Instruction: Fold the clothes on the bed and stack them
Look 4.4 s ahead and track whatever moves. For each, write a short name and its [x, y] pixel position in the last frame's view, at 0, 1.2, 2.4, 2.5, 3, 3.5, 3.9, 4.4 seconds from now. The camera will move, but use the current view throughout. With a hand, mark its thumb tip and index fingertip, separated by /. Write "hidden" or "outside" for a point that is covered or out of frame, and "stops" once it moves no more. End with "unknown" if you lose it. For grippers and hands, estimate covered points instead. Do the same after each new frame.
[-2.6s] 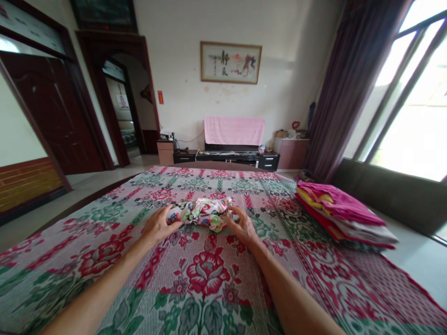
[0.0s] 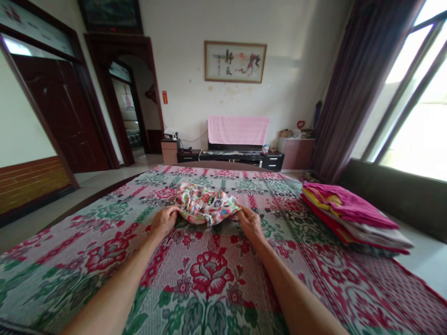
white garment with colorful cartoon print: [208, 206] [210, 214] [210, 228] [210, 228] [210, 230] [214, 224] [215, 202] [220, 205]
left hand: [174, 211]/[179, 210] [176, 215]/[179, 209] [174, 204]/[174, 205] [174, 202]/[174, 201] [168, 204]/[172, 199] [173, 196]/[170, 202] [187, 194]/[177, 180] [191, 222]/[194, 212]
right hand: [239, 210]/[233, 208] [240, 232]/[239, 234] [231, 203]/[230, 207] [231, 201]/[229, 205] [238, 219]/[230, 213] [246, 187]/[247, 196] [243, 192]/[248, 176] [250, 200]/[249, 205]

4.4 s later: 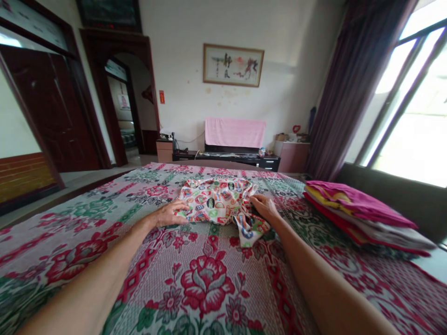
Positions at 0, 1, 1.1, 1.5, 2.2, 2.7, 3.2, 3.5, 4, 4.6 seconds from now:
white garment with colorful cartoon print: [217, 203] [223, 203] [223, 203] [221, 220] [215, 217] [206, 215] [208, 214] [203, 212] [207, 212] [208, 213]
left hand: [185, 221]/[189, 211] [175, 212]/[180, 214] [176, 213]/[181, 215] [178, 216]/[173, 224] [178, 201]/[175, 205] [159, 198]/[157, 202] [160, 202]/[160, 196] [157, 213]/[161, 211] [157, 238]/[164, 234] [148, 221]/[148, 233]
right hand: [251, 198]/[249, 204] [276, 209]/[272, 215] [278, 211]/[275, 217] [284, 220]/[291, 228] [257, 205]/[256, 202] [247, 197]/[244, 194] [249, 204]/[250, 204] [226, 222]/[222, 220] [221, 232]/[214, 233] [216, 240]/[212, 245]

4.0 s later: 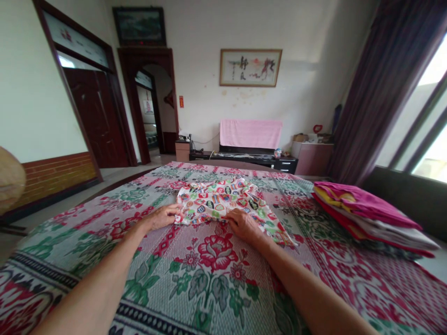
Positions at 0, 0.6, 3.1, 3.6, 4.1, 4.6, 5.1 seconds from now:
white garment with colorful cartoon print: [219, 203] [220, 204] [223, 211] [224, 209] [224, 210] [220, 211] [219, 211]
left hand: [179, 220]/[184, 218] [173, 206]/[173, 215] [190, 216]/[188, 199] [191, 215]/[188, 199] [185, 201]/[185, 199] [185, 193]/[182, 197] [184, 196]/[181, 197]
right hand: [230, 219]/[224, 220] [226, 224]/[222, 228] [264, 194]/[265, 198] [264, 204]/[266, 208] [268, 202]/[268, 205] [268, 202]/[268, 206] [263, 203]/[265, 206]

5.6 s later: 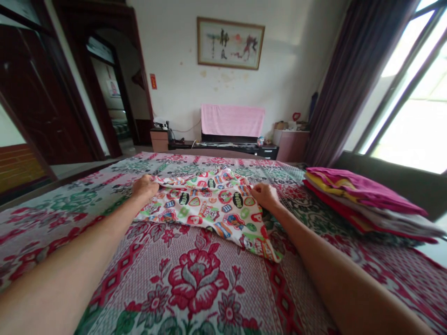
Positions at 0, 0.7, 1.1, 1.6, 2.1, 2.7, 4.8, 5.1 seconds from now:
right hand: [253, 190]/[253, 192] [225, 201]/[225, 204] [220, 226]/[216, 226] [229, 196]/[225, 199] [213, 183]/[211, 179] [213, 177]/[211, 180] [245, 200]/[239, 200] [261, 207]/[255, 204]

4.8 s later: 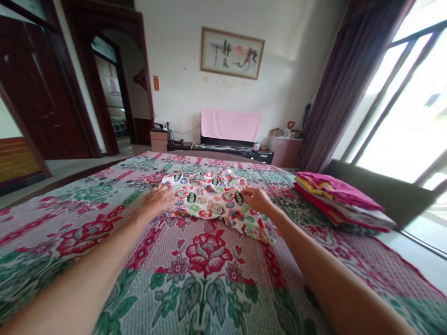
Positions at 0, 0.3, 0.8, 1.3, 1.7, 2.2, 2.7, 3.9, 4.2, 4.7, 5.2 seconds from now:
left hand: [177, 198]/[174, 200] [204, 214]/[208, 211] [227, 223]/[239, 224] [227, 223]/[238, 216] [240, 221]/[243, 225] [219, 206]/[222, 205] [219, 218]/[214, 216] [182, 203]/[185, 204] [169, 211]/[166, 214] [155, 201]/[156, 198] [163, 195]/[160, 190]
right hand: [244, 198]/[239, 198] [258, 204]/[252, 202] [260, 207]/[252, 206] [259, 206]/[250, 207] [257, 208]/[248, 209] [250, 213]/[240, 200] [248, 209]/[249, 216] [259, 197]/[256, 202] [253, 200]/[250, 197] [257, 198]/[253, 195] [260, 203]/[252, 203]

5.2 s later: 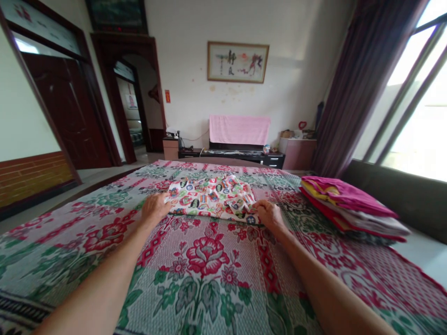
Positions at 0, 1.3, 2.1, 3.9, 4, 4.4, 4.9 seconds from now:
left hand: [170, 201]/[168, 196] [179, 204]/[178, 206] [178, 204]/[178, 205] [178, 204]/[178, 205] [178, 204]/[178, 205] [178, 202]/[178, 204] [155, 200]/[160, 198]
right hand: [261, 208]/[253, 207] [242, 199]/[238, 200] [247, 193]/[248, 197] [251, 196]/[248, 201] [252, 195]/[249, 199] [246, 206]/[239, 206] [241, 202]/[236, 198]

